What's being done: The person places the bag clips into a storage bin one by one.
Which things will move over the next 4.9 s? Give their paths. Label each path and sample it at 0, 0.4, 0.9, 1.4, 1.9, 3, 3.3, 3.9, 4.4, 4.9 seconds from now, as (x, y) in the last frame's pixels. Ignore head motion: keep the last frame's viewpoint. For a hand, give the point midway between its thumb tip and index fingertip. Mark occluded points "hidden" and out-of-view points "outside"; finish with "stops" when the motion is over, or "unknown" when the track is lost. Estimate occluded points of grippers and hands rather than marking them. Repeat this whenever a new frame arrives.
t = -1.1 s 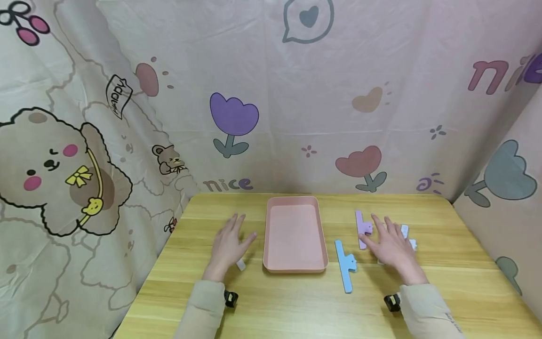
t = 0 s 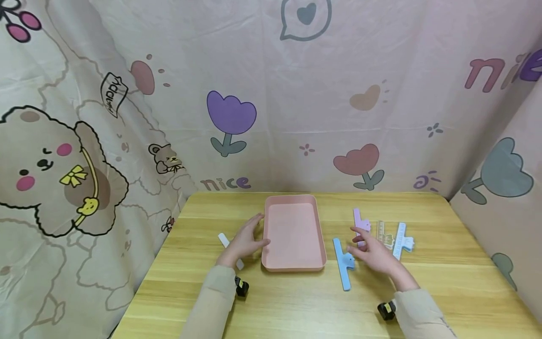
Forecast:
blue bag clip: (344, 263) (344, 263) (344, 263) (344, 262) (343, 262) (338, 242) (325, 235) (300, 226) (290, 226) (286, 232)
right hand: (346, 239) (343, 252) (343, 261) (343, 265) (345, 265) (341, 244) (327, 236) (300, 226) (289, 227) (284, 232)

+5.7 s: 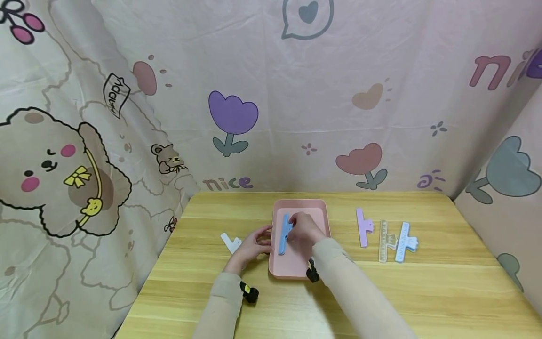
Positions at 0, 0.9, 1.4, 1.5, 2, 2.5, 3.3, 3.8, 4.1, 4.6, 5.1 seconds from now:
purple bag clip: (363, 227) (363, 227) (363, 227) (363, 227) (363, 227) (362, 227) (357, 227) (356, 226) (355, 227) (356, 225) (349, 212)
right hand: (283, 233) (293, 221) (329, 215) (338, 214) (364, 215) (365, 222) (362, 230) (358, 230) (358, 230) (359, 225) (352, 214)

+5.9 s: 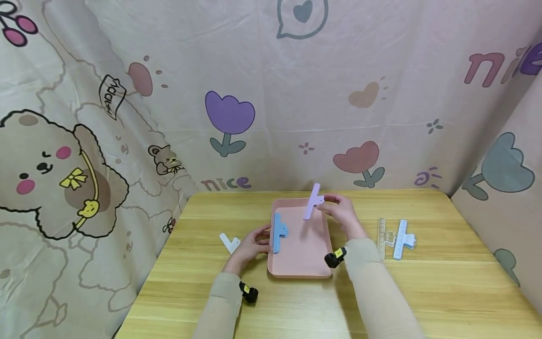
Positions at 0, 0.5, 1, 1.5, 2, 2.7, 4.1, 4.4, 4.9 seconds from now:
purple bag clip: (313, 202) (301, 214) (295, 220) (293, 227) stops
right hand: (315, 202) (301, 214) (295, 221) (292, 226) (289, 227) (298, 219) (361, 222) (372, 225) (389, 227)

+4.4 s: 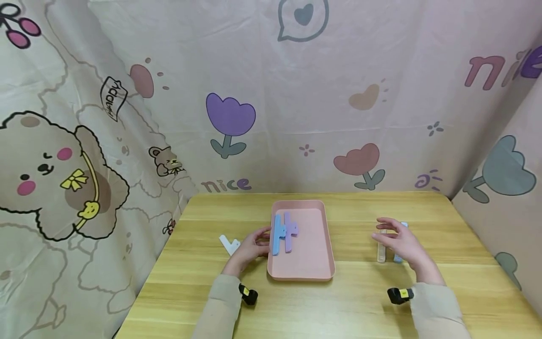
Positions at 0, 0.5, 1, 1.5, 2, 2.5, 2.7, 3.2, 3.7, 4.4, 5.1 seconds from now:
clear bag clip: (382, 243) (382, 243) (384, 241) (382, 242) (365, 243) (364, 243) (364, 243) (364, 243) (363, 243) (362, 241) (353, 226)
right hand: (373, 228) (390, 229) (391, 235) (386, 240) (370, 241) (367, 244) (368, 244) (368, 245) (366, 246) (365, 242) (356, 227)

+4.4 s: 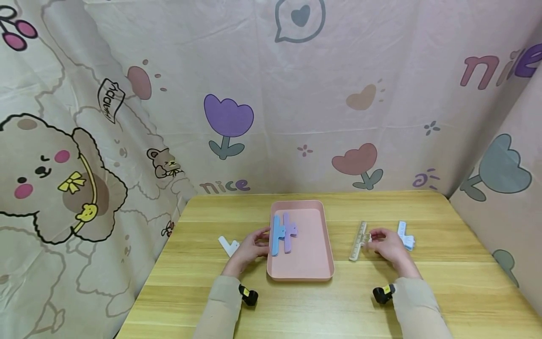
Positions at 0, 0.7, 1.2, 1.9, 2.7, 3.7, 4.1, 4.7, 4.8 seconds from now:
clear bag clip: (361, 240) (351, 226) (338, 216) (318, 213) (306, 221) (302, 231) stops
right hand: (364, 242) (355, 226) (342, 215) (320, 212) (308, 220) (302, 226) (303, 225) (322, 218) (327, 218)

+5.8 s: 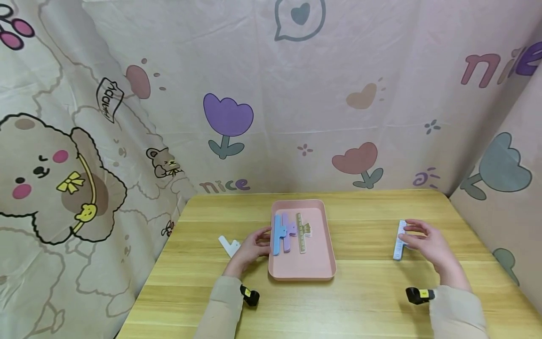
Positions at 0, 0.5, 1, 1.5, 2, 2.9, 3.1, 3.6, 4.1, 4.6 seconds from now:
pale blue ruler-marked bag clip: (401, 240) (401, 240) (401, 240) (402, 240) (402, 240) (398, 240) (395, 237) (383, 232) (363, 222) (341, 212)
right hand: (400, 229) (416, 237) (413, 243) (412, 243) (411, 242) (405, 242) (401, 240) (388, 234) (368, 224) (345, 212)

